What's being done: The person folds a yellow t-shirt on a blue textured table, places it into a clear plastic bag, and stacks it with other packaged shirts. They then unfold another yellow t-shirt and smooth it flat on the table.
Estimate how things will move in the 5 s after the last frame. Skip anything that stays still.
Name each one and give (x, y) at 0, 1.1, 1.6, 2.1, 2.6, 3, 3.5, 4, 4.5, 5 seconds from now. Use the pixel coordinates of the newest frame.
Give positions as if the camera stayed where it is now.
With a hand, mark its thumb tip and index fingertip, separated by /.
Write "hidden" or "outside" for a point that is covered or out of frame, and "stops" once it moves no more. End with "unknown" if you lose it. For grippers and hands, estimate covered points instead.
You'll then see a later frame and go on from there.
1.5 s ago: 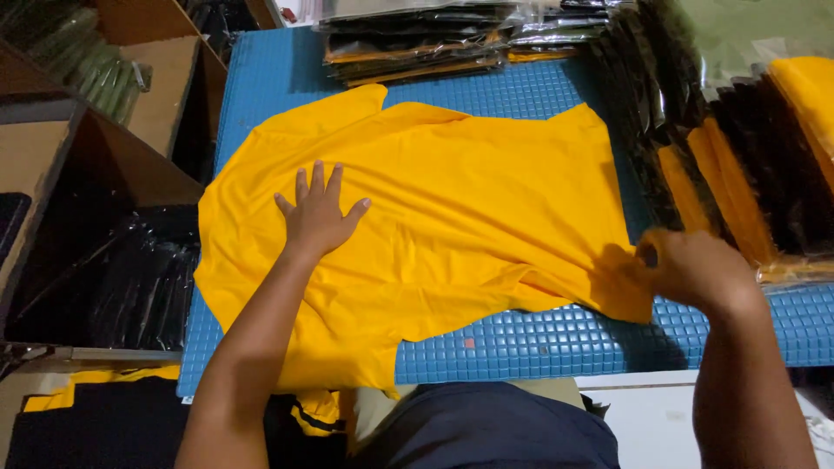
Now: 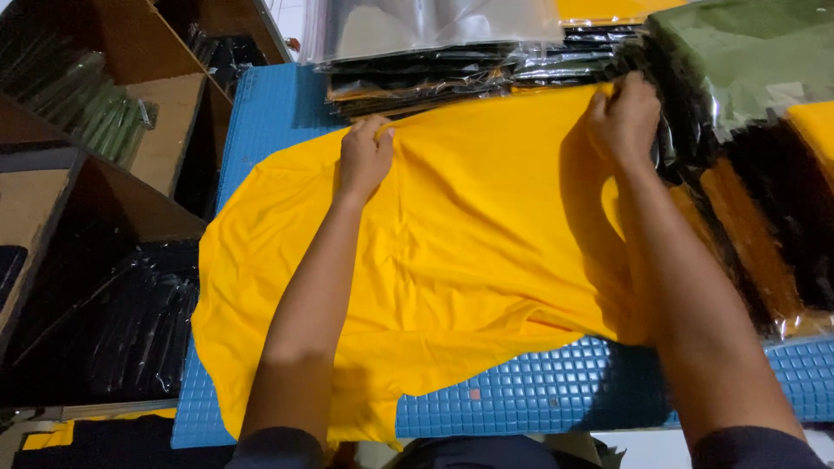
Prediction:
yellow t-shirt: (424, 248) (419, 263) (415, 268) (417, 267) (418, 270) (423, 271) (412, 273) (385, 252) (437, 217) (413, 228)
left hand: (397, 133)/(394, 125) (314, 161)/(306, 151) (302, 168)/(277, 152) (287, 153)/(270, 131) (269, 138)/(264, 113) (330, 154)/(300, 133) (318, 161)/(265, 152) (469, 198)/(462, 172) (590, 241)/(607, 207) (597, 252)/(602, 215)
right hand: (598, 100)/(612, 91) (532, 199)/(536, 164) (529, 200)/(532, 164) (528, 200)/(531, 163) (526, 199)/(531, 164) (529, 204)/(531, 163) (508, 211)/(520, 170) (527, 221)/(539, 184) (640, 243)/(628, 230) (815, 269)/outside

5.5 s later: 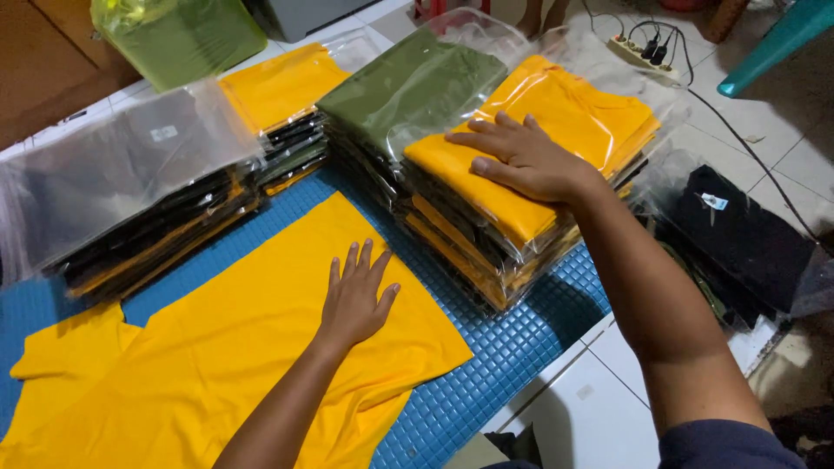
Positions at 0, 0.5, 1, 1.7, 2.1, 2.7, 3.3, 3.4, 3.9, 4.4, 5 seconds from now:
yellow t-shirt: (215, 367) (214, 372) (201, 403) (222, 436) (232, 402) (202, 409) (194, 414) (193, 418) (223, 422) (254, 413) (257, 401)
left hand: (397, 284)/(391, 254) (397, 285)/(391, 255) (375, 303)/(366, 265) (108, 444)/(66, 437) (112, 407)/(75, 399) outside (312, 467)/outside outside outside (195, 379)/(152, 363) (105, 351)/(71, 348)
right hand: (471, 164)/(448, 140) (475, 152)/(462, 128) (469, 142)/(464, 127) (271, 339)/(267, 285) (270, 304)/(273, 259) (423, 347)/(423, 311) (418, 300)/(417, 283) (422, 296)/(421, 281) (449, 293)/(453, 289) (295, 320)/(290, 273) (265, 263)/(272, 222)

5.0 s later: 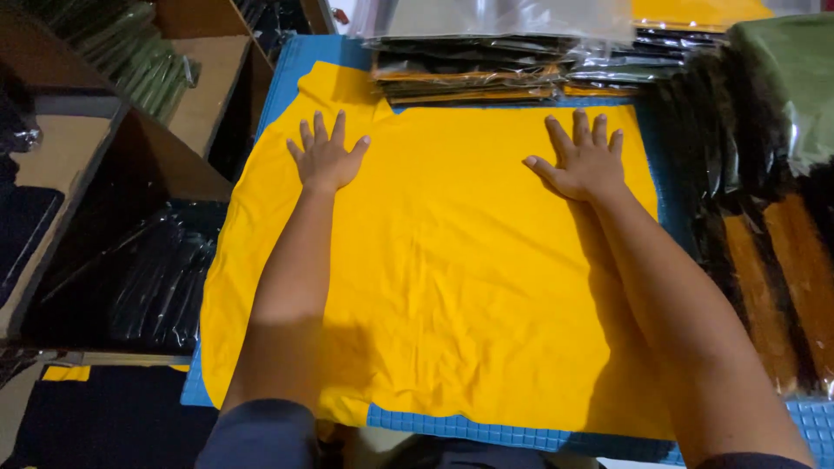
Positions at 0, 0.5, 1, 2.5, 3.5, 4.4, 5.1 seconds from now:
left hand: (362, 137)/(339, 117) (361, 197)/(336, 169) (328, 225)/(307, 192) (398, 380)/(373, 316) (353, 298)/(326, 252) (350, 151)/(326, 127) (343, 151)/(313, 128)
right hand: (527, 156)/(549, 120) (509, 167)/(527, 130) (523, 173)/(561, 144) (539, 382)/(556, 298) (608, 344)/(650, 287) (575, 149)/(599, 120) (473, 161)/(487, 125)

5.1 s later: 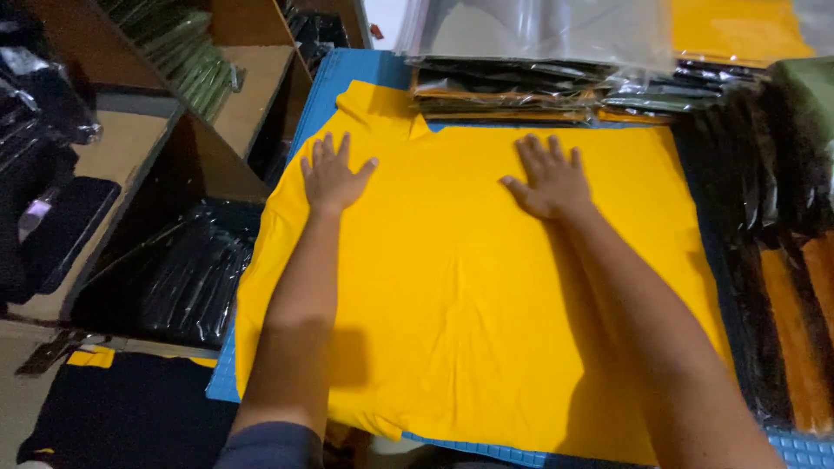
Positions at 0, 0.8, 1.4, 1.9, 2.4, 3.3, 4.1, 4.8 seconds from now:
left hand: (376, 163)/(349, 139) (360, 212)/(331, 181) (412, 245)/(386, 206) (438, 290)/(415, 239) (501, 378)/(494, 309) (484, 191)/(479, 157) (446, 285)/(437, 235) (385, 348)/(353, 294)
right hand: (503, 180)/(518, 147) (429, 218)/(427, 177) (424, 220)/(434, 175) (537, 166)/(556, 131) (514, 240)/(534, 192) (527, 193)/(550, 155) (560, 300)/(588, 237) (586, 391)/(601, 311)

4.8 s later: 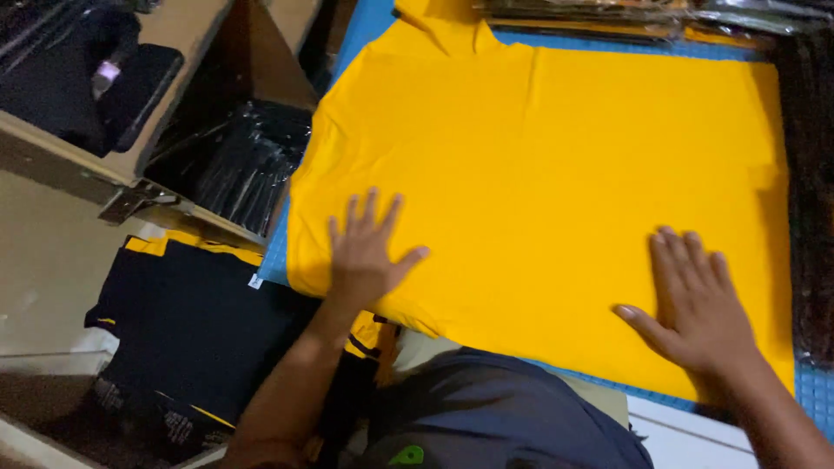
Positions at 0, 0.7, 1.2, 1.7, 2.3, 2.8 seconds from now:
yellow t-shirt: (521, 195) (524, 198) (524, 191) (527, 194) (527, 170) (533, 146)
left hand: (426, 250)/(399, 196) (326, 245)/(299, 216) (450, 346)/(438, 311) (394, 321)/(404, 307) (317, 215)/(343, 202) (412, 75)/(404, 71)
right hand: (622, 310)/(654, 236) (644, 315)/(679, 242) (608, 361)/(590, 330) (635, 346)/(623, 336) (784, 330)/(768, 282) (776, 191)/(788, 145)

